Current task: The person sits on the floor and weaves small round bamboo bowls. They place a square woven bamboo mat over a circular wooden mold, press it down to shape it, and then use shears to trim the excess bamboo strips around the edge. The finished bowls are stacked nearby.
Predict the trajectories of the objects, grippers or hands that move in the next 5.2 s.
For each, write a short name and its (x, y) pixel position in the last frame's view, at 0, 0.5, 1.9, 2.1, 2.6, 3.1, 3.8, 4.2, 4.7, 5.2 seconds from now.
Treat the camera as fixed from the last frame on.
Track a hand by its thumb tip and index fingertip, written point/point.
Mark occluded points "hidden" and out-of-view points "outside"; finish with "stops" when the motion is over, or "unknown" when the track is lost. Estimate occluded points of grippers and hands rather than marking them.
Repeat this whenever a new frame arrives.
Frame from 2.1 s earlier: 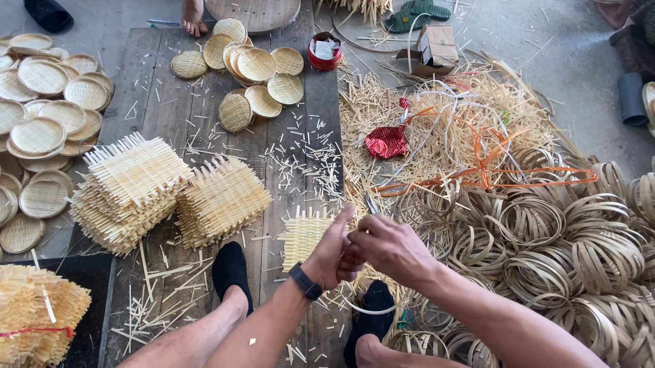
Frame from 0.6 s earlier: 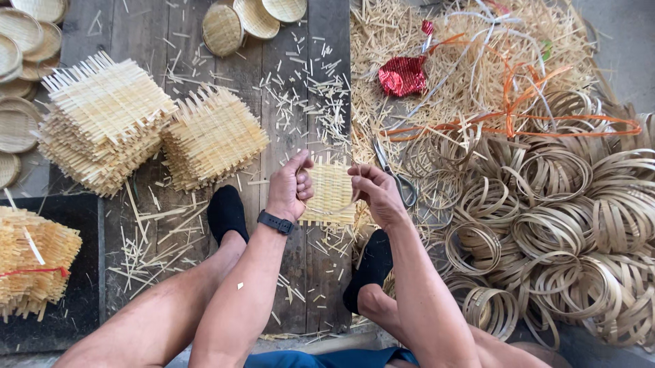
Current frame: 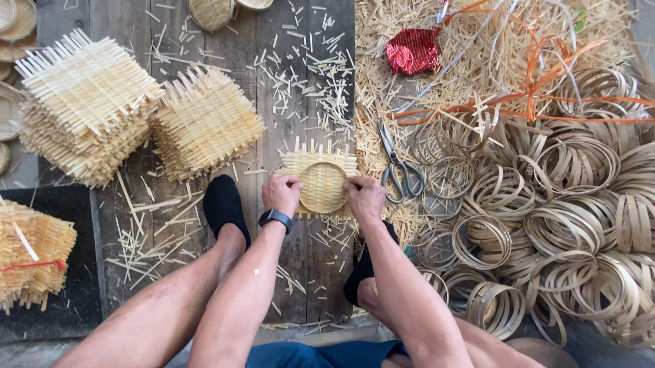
woven bamboo mat: (321, 184) (323, 190) (330, 193) (333, 190) (332, 187) (333, 194) (333, 204) (328, 202) (328, 203) (336, 187)
left hand: (300, 183)/(297, 180) (297, 183)/(294, 181) (332, 172)/(333, 159) (335, 167)/(334, 161) (334, 161)/(329, 159) (336, 161)/(332, 161) (326, 162)/(315, 152) (309, 175)/(305, 173) (311, 173)/(306, 167) (333, 177)/(340, 168)
right hand: (349, 182)/(351, 179) (348, 183)/(350, 179) (323, 205)/(319, 219) (325, 204)/(321, 215) (325, 208)/(318, 217) (343, 169)/(351, 170) (323, 163)/(328, 165) (312, 163)/(324, 166) (319, 161)/(327, 162) (480, 169)/(486, 167)

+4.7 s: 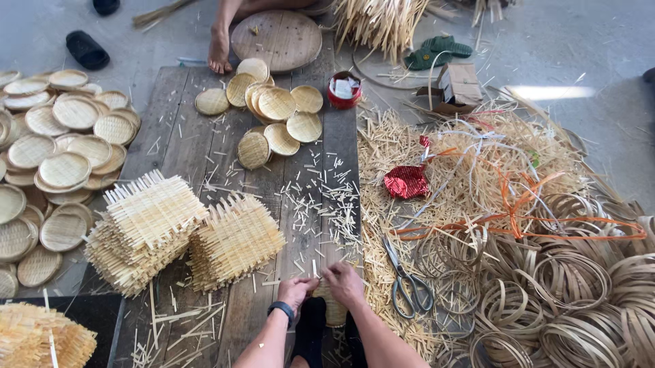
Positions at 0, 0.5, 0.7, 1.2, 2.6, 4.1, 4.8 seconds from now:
metal shears: (403, 278) (403, 278) (403, 278) (395, 280) (381, 294) (374, 299) (365, 292)
round wooden mold with block handle: hidden hidden (334, 277) (326, 297) (332, 282) (326, 291) (328, 288)
woven bamboo mat: (332, 304) (335, 274) (331, 272) (326, 293) (332, 278) (326, 288) (328, 282)
thin bamboo ring: hidden hidden (333, 276) (326, 297) (332, 282) (326, 291) (326, 292)
left hand: (318, 280)/(313, 275) (337, 281)/(343, 273) (316, 304)/(325, 296) (333, 307)/(321, 279) (338, 297)/(323, 272) (331, 305)/(327, 278) (336, 300)/(338, 282)
right hand: (325, 267)/(332, 269) (460, 271)/(467, 269) (426, 287)/(427, 285) (399, 307)/(406, 297) (394, 310)/(400, 300) (387, 309)/(395, 299) (375, 307)/(384, 288)

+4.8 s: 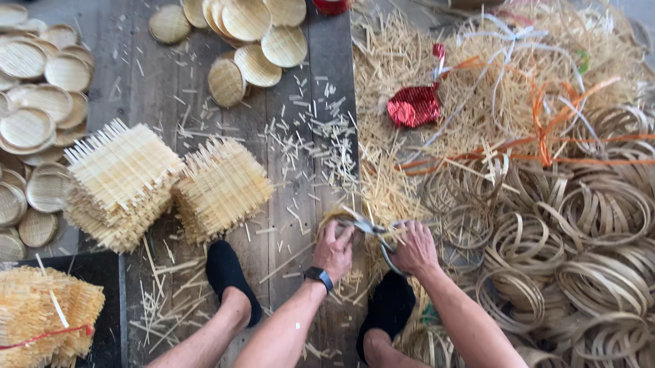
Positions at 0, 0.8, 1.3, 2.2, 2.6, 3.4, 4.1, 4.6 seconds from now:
metal shears: (381, 233) (386, 237) (387, 237) (412, 222) stops
round wooden mold with block handle: (340, 231) (338, 236) (335, 240) (342, 239) (346, 255) (341, 238) (351, 245) (370, 240)
woven bamboo mat: (339, 225) (338, 231) (335, 234) (344, 246) (347, 250) (342, 248) (344, 245) (321, 254)
thin bamboo ring: (338, 235) (338, 234) (335, 238) (344, 248) (347, 252) (342, 245) (344, 245) (321, 254)
left hand: (349, 243)/(351, 225) (352, 250)/(347, 226) (348, 251)/(343, 225) (333, 215)/(327, 215) (344, 232)/(344, 230) (328, 247)/(331, 243) (340, 227)/(340, 218) (319, 216)/(311, 230)
right hand: (391, 246)/(402, 227) (396, 249)/(412, 235) (397, 249)/(412, 234) (388, 234)/(394, 223) (362, 242)/(363, 244) (359, 246)/(359, 247) (345, 242)/(353, 244) (384, 234)/(369, 243)

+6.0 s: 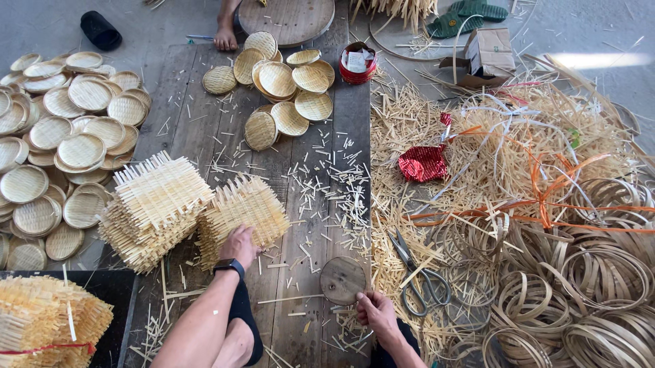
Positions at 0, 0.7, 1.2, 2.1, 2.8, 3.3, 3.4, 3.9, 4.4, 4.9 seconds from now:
woven bamboo mat: (244, 213) (343, 292) (338, 290) (335, 285) (341, 286) stops
thin bamboo ring: hidden hidden hidden hidden hidden (450, 313) (426, 303) outside outside (343, 306)
left hand: (257, 247)/(252, 224) (330, 335)/(345, 316) (317, 293)/(316, 286) (317, 289)/(312, 284) (302, 284)/(286, 273) (361, 294)/(361, 286) (384, 296)/(382, 285) (363, 279)/(375, 303) (325, 271)/(337, 318) (317, 258)/(320, 270)
right hand: (360, 294)/(359, 301) (367, 294)/(369, 289) (360, 290)/(362, 287) (359, 291)/(369, 283) (465, 322)/(465, 317) (462, 301)/(463, 300) (438, 288)/(441, 288) (384, 330)/(390, 322) (348, 332)/(341, 314) (378, 269)/(374, 288)

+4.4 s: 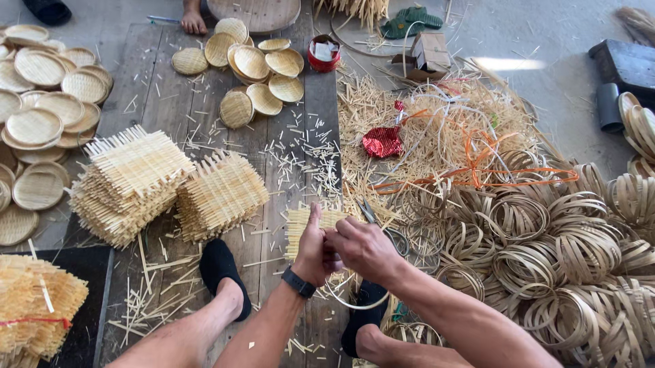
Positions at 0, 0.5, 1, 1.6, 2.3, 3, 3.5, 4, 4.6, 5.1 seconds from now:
woven bamboo mat: (309, 231) (309, 231) (309, 231) (309, 231) (320, 229) stops
thin bamboo ring: (357, 280) (328, 232) stops
left hand: (313, 205)/(325, 239) (304, 196)/(307, 206) (316, 208)/(308, 218) (301, 211)/(303, 210) (302, 229)/(297, 223) (303, 229)/(299, 228) (305, 231)/(291, 226) (308, 231)/(293, 224) (303, 230)/(300, 228) (303, 232)/(299, 228)
right hand: (336, 246)/(330, 233) (356, 199)/(354, 215) (339, 206)/(355, 223) (346, 222)/(345, 219) (342, 227)/(345, 224) (345, 225)/(347, 224) (346, 230)/(357, 223) (348, 228)/(354, 229) (343, 225)/(347, 223) (344, 224)/(348, 226)

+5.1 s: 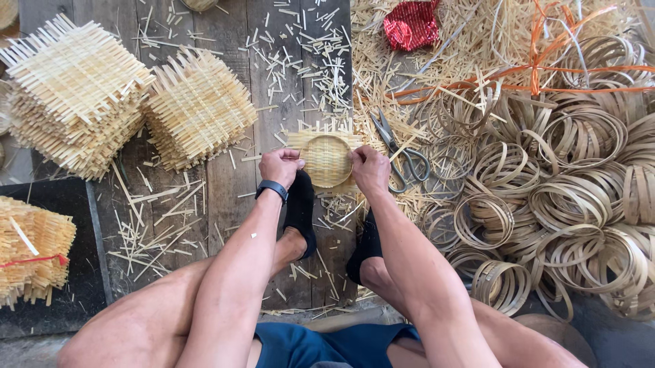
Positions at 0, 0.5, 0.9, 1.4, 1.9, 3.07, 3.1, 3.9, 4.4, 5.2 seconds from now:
metal shears: (397, 153) (397, 153) (397, 153) (397, 153) (397, 153) (387, 159) (385, 157) (365, 166) stops
round wooden mold with block handle: hidden hidden hidden hidden hidden (323, 175) (322, 173) (323, 160) stops
woven bamboo mat: (324, 156) (321, 160) (325, 162) (332, 162) (327, 159) (323, 170) (322, 168) (323, 155) (325, 156) (321, 160)
thin bamboo ring: (326, 160) (324, 165) (323, 167) (328, 164) (327, 162) (323, 175) (322, 173) (323, 160) stops
left hand: (301, 162)/(296, 157) (300, 161)/(293, 159) (312, 148)/(312, 136) (331, 135)/(329, 133) (329, 133)/(326, 135) (329, 192)/(318, 166) (331, 188)/(318, 162) (322, 172)/(327, 147) (332, 171)/(323, 149) (330, 175)/(328, 150)
right hand: (351, 153)/(356, 155) (350, 159)/(353, 159) (342, 164)/(347, 170) (323, 184)/(318, 196) (346, 145)/(350, 156) (394, 184)/(406, 164) (393, 183)/(406, 163) (376, 178)/(387, 167) (384, 171)/(393, 164) (375, 175)/(391, 163)

